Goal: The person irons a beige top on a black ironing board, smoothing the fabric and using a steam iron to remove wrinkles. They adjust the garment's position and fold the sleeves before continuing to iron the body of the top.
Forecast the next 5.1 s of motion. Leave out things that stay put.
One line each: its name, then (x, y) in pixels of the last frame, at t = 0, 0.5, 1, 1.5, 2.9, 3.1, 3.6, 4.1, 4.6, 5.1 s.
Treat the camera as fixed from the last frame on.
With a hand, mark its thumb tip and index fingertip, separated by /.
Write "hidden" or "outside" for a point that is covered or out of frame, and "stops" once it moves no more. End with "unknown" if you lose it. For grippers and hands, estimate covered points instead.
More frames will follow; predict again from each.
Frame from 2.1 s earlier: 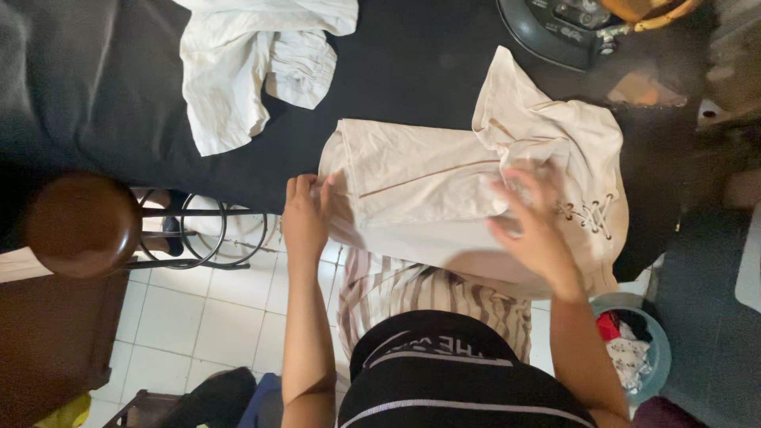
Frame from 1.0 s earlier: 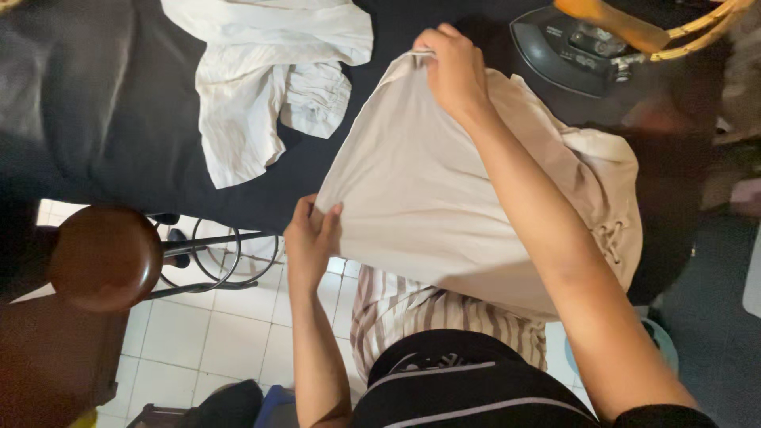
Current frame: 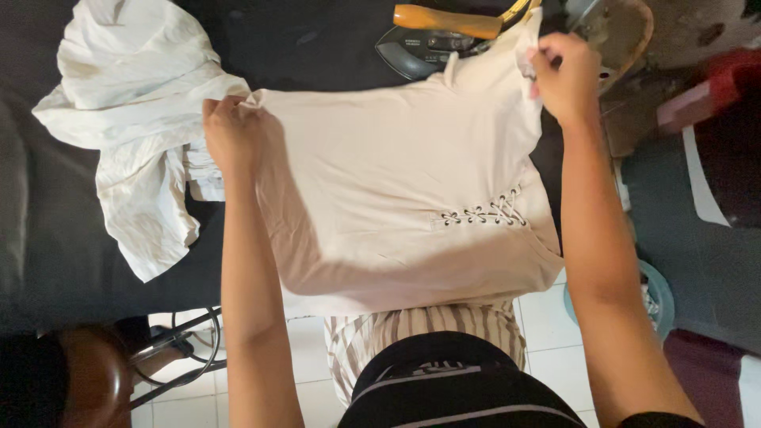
beige lace-up top: (398, 196) (389, 201) (388, 213) (392, 214) (389, 226) (390, 227) (396, 208) (397, 191) (389, 193) (383, 193)
left hand: (255, 113)/(245, 102) (275, 221)/(233, 218) (271, 258)/(235, 256) (436, 173)/(436, 145) (446, 167)/(430, 133) (448, 168)/(432, 133) (301, 203)/(268, 185) (250, 246)/(236, 257) (229, 257)/(224, 261) (290, 213)/(268, 184)
right hand: (524, 61)/(531, 58) (529, 176)/(547, 164) (537, 215)/(559, 205) (516, 151)/(532, 139) (546, 168)/(557, 147) (550, 182)/(576, 152) (432, 180)/(441, 140) (277, 132)/(278, 108) (244, 121)/(243, 109) (257, 144)/(249, 112)

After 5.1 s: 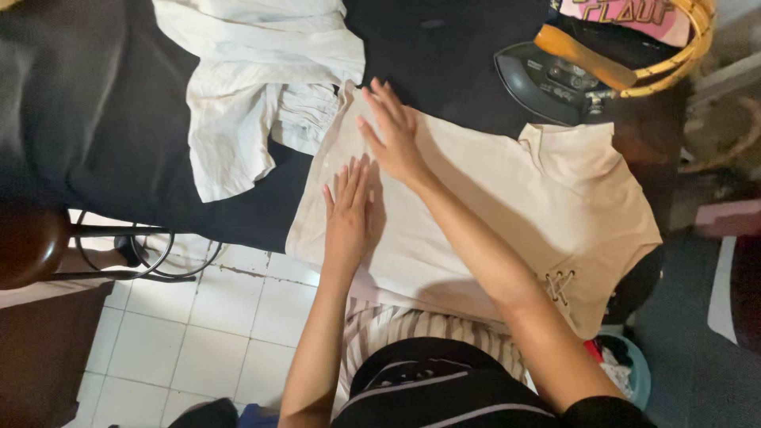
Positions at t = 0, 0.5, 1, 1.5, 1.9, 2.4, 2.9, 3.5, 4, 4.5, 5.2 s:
steam iron with orange handle: (555, 81) (562, 84) (487, 86) (487, 184) (489, 217) (489, 214) (477, 142) (458, 206) (409, 149) (362, 120) (486, 217)
left hand: (371, 200)/(365, 165) (406, 139)/(388, 106) (397, 136)/(379, 103) (387, 133)/(378, 101) (388, 134)/(378, 102) (389, 132)/(387, 101) (361, 118)/(364, 92) (336, 123)/(338, 92) (324, 120)/(328, 82) (316, 203)/(293, 205) (291, 210)/(294, 212)
right hand: (364, 123)/(370, 92) (564, 63)/(584, 42) (482, 67)/(499, 54) (490, 150)/(508, 134) (486, 216)/(506, 183) (495, 213)/(486, 169) (489, 127)/(491, 98) (459, 198)/(452, 170) (404, 133)/(401, 113) (362, 98)/(359, 75) (483, 204)/(489, 175)

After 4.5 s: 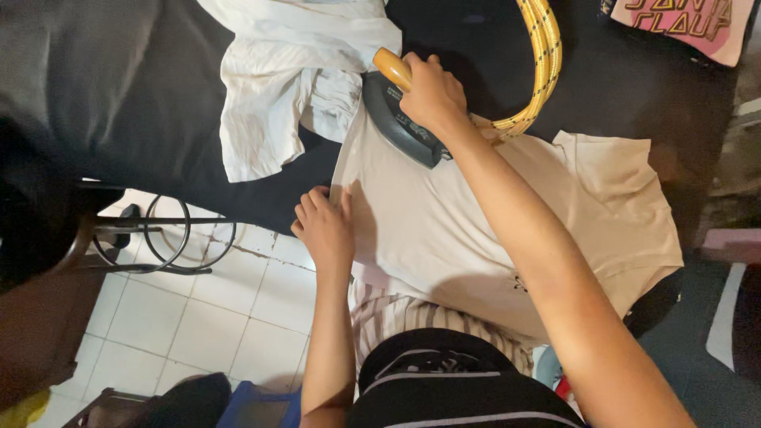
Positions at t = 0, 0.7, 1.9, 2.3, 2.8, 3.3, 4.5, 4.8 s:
steam iron with orange handle: (402, 113) (515, 225) (438, 199) (492, 239) (424, 212) (344, 209) (559, 247) (586, 240)
left hand: (347, 191)/(323, 189) (322, 194)/(323, 197) (301, 218)/(299, 222) (296, 218)/(300, 222) (299, 223)/(298, 228) (259, 234)/(249, 227) (438, 209)/(438, 195) (452, 218)/(453, 205)
right hand: (407, 90)/(407, 67) (515, 213)/(524, 184) (432, 187)/(434, 166) (506, 239)/(491, 211) (429, 209)/(415, 182) (346, 201)/(323, 175) (578, 255)/(577, 220) (605, 244)/(588, 216)

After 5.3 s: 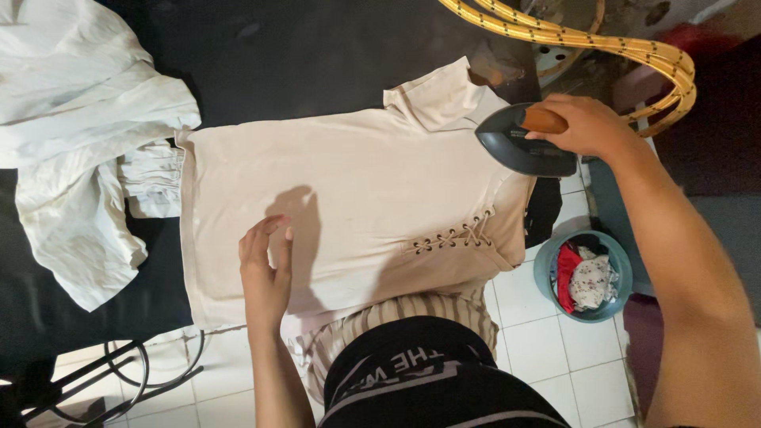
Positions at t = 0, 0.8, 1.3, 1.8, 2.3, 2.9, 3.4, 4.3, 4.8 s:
beige lace-up top: (354, 210) (354, 210) (354, 210) (354, 210) (351, 217) (378, 224) (362, 233) (396, 216) (540, 151)
steam iron with orange handle: (529, 139) (298, 120) (278, 56) (309, 60) stops
left hand: (289, 234)/(285, 220) (286, 253)/(281, 237) (275, 259)/(271, 247) (395, 221)/(399, 209) (508, 168)/(536, 136) (438, 50)/(447, 34) (319, 159)/(338, 131) (388, 145)/(406, 110) (496, 32)/(523, 23)
right hand: (528, 139)/(530, 114) (294, 99)/(269, 79) (280, 24)/outside (421, 205)/(433, 163) (483, 219)/(516, 189) (502, 221)/(516, 213) (532, 164)/(543, 146) (527, 207)/(529, 186) (640, 193)/(677, 180)

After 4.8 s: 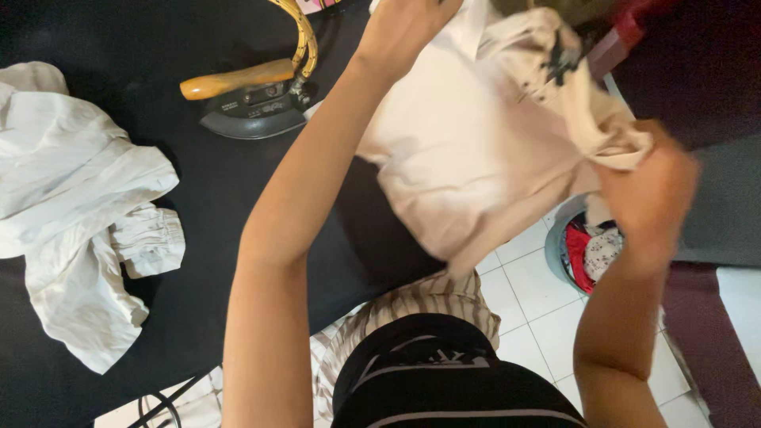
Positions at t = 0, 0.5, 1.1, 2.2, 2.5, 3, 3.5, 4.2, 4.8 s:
beige lace-up top: (482, 137) (519, 97) (422, 149) (330, 187) (306, 195) (274, 208) (274, 208) (297, 213) (292, 212)
right hand: (582, 159)/(614, 138) (506, 208)/(522, 183) (406, 267)/(395, 242) (279, 325)/(258, 314) (224, 327)/(214, 318) (252, 299)/(233, 286) (412, 259)/(408, 237) (470, 243)/(464, 220) (524, 215)/(526, 214)

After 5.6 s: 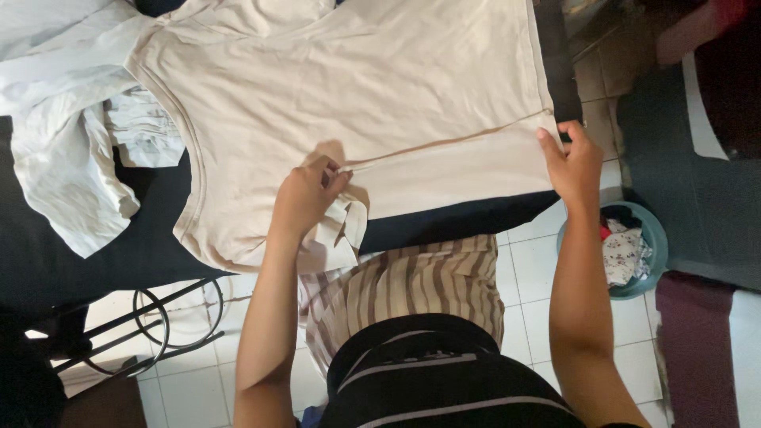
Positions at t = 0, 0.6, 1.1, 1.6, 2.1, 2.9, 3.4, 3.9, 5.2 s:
beige lace-up top: (351, 113) (346, 122) (314, 125) (318, 126) (309, 128) (320, 129) (316, 143) (322, 135) (356, 118)
left hand: (346, 172)/(336, 168) (343, 166)/(327, 169) (202, 276)/(214, 233) (184, 227)/(173, 216) (203, 223)/(177, 208) (127, 251)/(144, 238) (187, 251)/(175, 253) (186, 243)/(180, 251) (366, 188)/(360, 167)
right hand: (541, 130)/(555, 132) (556, 125)/(561, 125) (373, 217)/(343, 201) (317, 121)/(314, 112) (366, 167)/(370, 144) (352, 161)/(356, 139) (274, 131)/(284, 118) (273, 127)/(266, 97) (520, 138)/(522, 118)

